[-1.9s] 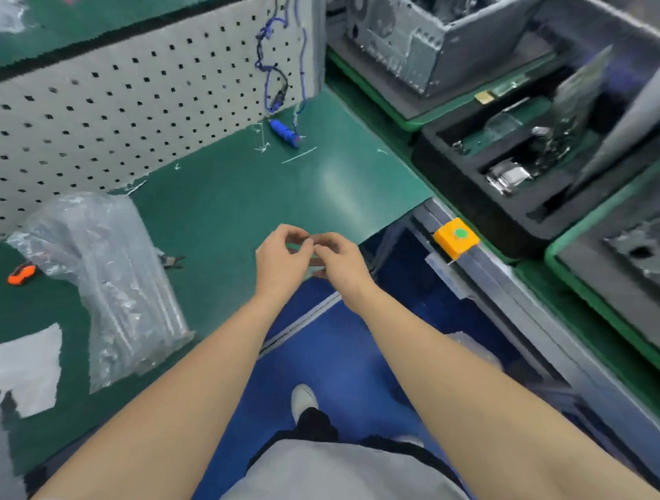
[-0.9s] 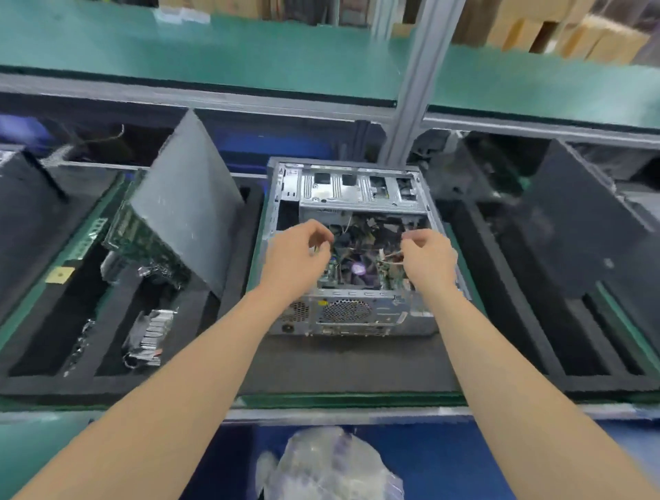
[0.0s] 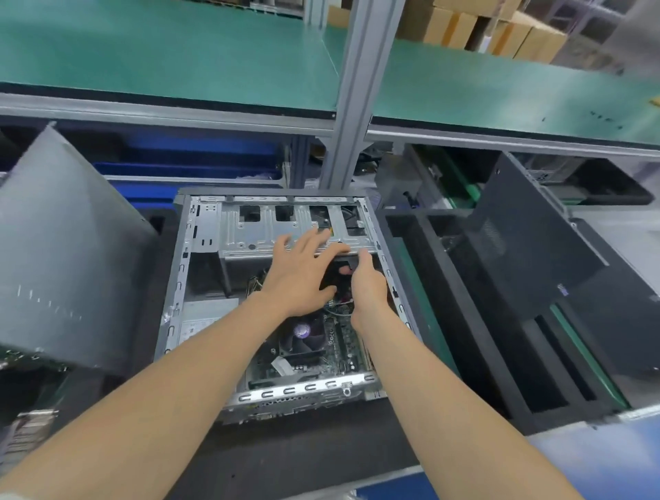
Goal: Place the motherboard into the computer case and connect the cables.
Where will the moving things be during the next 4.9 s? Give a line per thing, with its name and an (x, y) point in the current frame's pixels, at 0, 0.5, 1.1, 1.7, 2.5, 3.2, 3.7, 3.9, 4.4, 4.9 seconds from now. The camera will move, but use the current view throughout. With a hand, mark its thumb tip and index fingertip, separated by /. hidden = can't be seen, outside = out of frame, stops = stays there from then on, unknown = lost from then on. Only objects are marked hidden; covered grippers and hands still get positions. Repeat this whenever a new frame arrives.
bundle of black and colored computer cables: (345, 293) (342, 291) (344, 290) (340, 283) (328, 306) (335, 287) (342, 289) (341, 287) (331, 278) (343, 305)
left hand: (336, 288)/(344, 245) (335, 291)/(344, 245) (334, 291)/(344, 245) (334, 291)/(345, 246) (338, 332)/(345, 305) (340, 291)/(333, 288) (345, 283)/(334, 281) (345, 286)/(336, 280) (336, 275)/(330, 274) (345, 324)/(348, 318)
right hand: (362, 251)/(337, 269) (361, 261)/(344, 267) (365, 269)/(346, 275) (352, 256)/(342, 269) (332, 310)/(321, 310) (366, 340)/(368, 349) (378, 339)/(380, 345) (385, 334)/(383, 342) (370, 352)/(372, 343) (373, 346)/(368, 349)

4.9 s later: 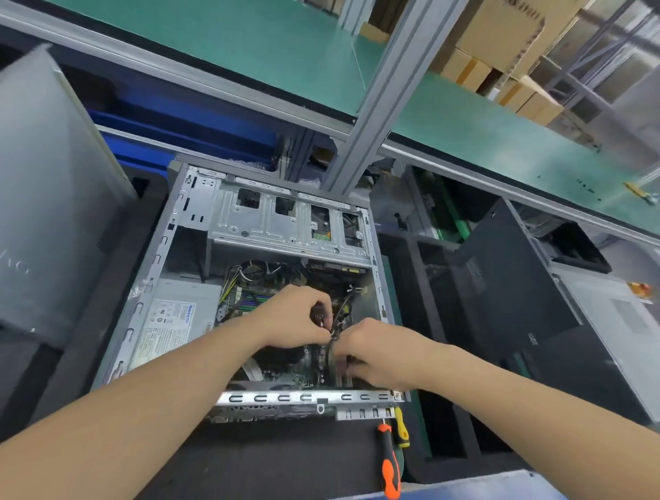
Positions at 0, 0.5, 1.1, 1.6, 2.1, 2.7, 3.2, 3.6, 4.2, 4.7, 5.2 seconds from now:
bundle of black and colored computer cables: (328, 314) (327, 310) (290, 303) (197, 289) (95, 280) (43, 279) (49, 258) (61, 251) (68, 252) (68, 255) (80, 264)
left hand: (328, 334)/(332, 329) (305, 309)/(326, 311) (269, 324)/(298, 319) (167, 300)/(202, 290) (50, 283)/(94, 272) outside/(46, 262) outside/(31, 241) outside/(3, 234) outside/(13, 238) outside/(7, 242) outside/(57, 260)
right hand: (353, 363)/(346, 365) (342, 335)/(340, 328) (310, 327)/(304, 302) (237, 310)/(231, 282) (137, 300)/(147, 270) (97, 297)/(108, 265) (119, 269)/(121, 262) (129, 264)/(134, 268) (135, 266)/(138, 271) (135, 261)/(139, 266) (136, 265)/(141, 266)

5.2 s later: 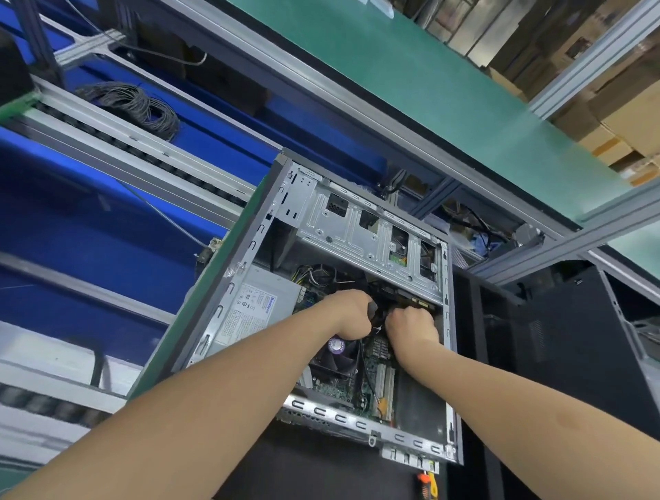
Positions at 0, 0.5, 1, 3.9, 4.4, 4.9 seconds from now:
bundle of black and colored computer cables: (376, 316) (375, 321) (373, 321) (376, 345) (384, 342) (392, 338)
left hand: (354, 323)/(371, 313) (348, 324)/(377, 306) (349, 321)/(379, 309) (394, 321)/(373, 313) unknown
right hand: (408, 325)/(400, 322) (412, 332)/(402, 326) (410, 336)/(399, 320) (398, 353)/(392, 345) unknown

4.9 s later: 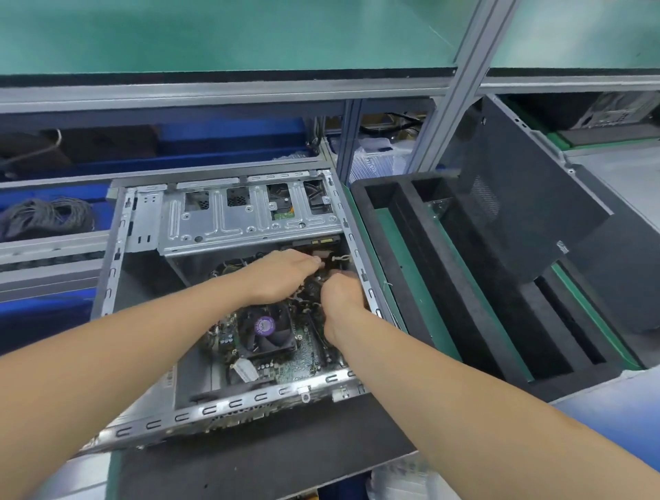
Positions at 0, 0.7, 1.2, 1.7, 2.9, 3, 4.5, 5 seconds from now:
bundle of black and colored computer cables: (316, 285) (260, 276) (266, 270) (267, 269) (265, 267) (264, 267) stops
left hand: (313, 256)/(317, 274) (244, 293)/(260, 269) (268, 290)/(255, 284) (290, 309)/(257, 272) (293, 296)/(267, 275) (295, 290)/(269, 277) (293, 296)/(262, 272) (295, 299)/(257, 284)
right hand: (329, 279)/(314, 276) (276, 275)/(252, 271) (290, 272)/(297, 266) (286, 265)/(283, 252) (300, 274)/(279, 243) (300, 274)/(278, 241) (283, 264)/(282, 240) (277, 270)/(280, 262)

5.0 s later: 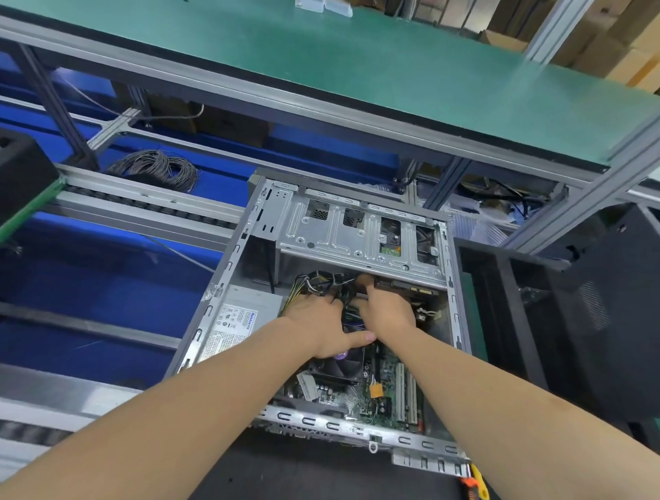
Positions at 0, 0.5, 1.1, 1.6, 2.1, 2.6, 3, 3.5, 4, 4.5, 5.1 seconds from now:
bundle of black and colored computer cables: (345, 288) (343, 288) (344, 286) (341, 285) (341, 284) (340, 282) (343, 281) (326, 282) (312, 274) (307, 271) (298, 278)
left hand: (375, 337)/(336, 304) (373, 338)/(339, 302) (373, 336)/(339, 297) (365, 339)/(342, 300) (366, 337)/(344, 292) (366, 338)/(341, 295) (366, 337)/(339, 293) (367, 350)/(318, 300) (367, 347)/(311, 291) (366, 346)/(313, 297) (364, 346)/(312, 298)
right hand: (358, 299)/(361, 291) (362, 296)/(355, 271) (360, 284)/(362, 280) (352, 296)/(359, 295) (357, 292)/(358, 279) (357, 291)/(363, 286) (364, 293)/(367, 303) (347, 310)/(332, 298) (319, 289)/(314, 265) (301, 269)/(316, 286) (302, 280)/(310, 275)

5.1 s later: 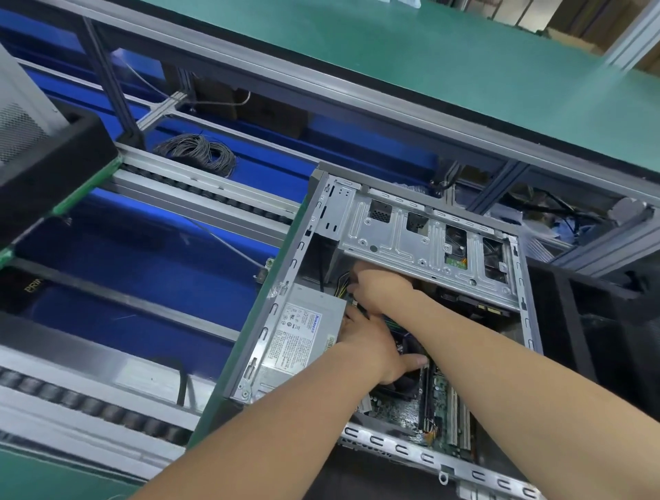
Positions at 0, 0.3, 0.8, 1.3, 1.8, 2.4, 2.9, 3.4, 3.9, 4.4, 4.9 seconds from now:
bundle of black and colored computer cables: (349, 280) (353, 281) (375, 286) (364, 284) (369, 280) (369, 286) (364, 281) (385, 298) (451, 332) (447, 331) (445, 334)
left hand: (422, 361)/(364, 303) (423, 360)/(367, 307) (418, 372)/(369, 316) (417, 387)/(367, 330) (378, 343)/(374, 331) (349, 273)/(358, 280) (347, 270)/(351, 277) (370, 295)/(376, 298) (405, 404)/(423, 367) stops
right hand: (354, 283)/(360, 278) (364, 288)/(364, 283) (386, 300)/(384, 301) (384, 304)/(355, 297) (356, 317)/(351, 316) (350, 318)/(352, 315) (349, 320)/(354, 325) (381, 330)/(375, 306) (413, 417)/(461, 427) (413, 423)/(434, 419) (408, 426)/(434, 423)

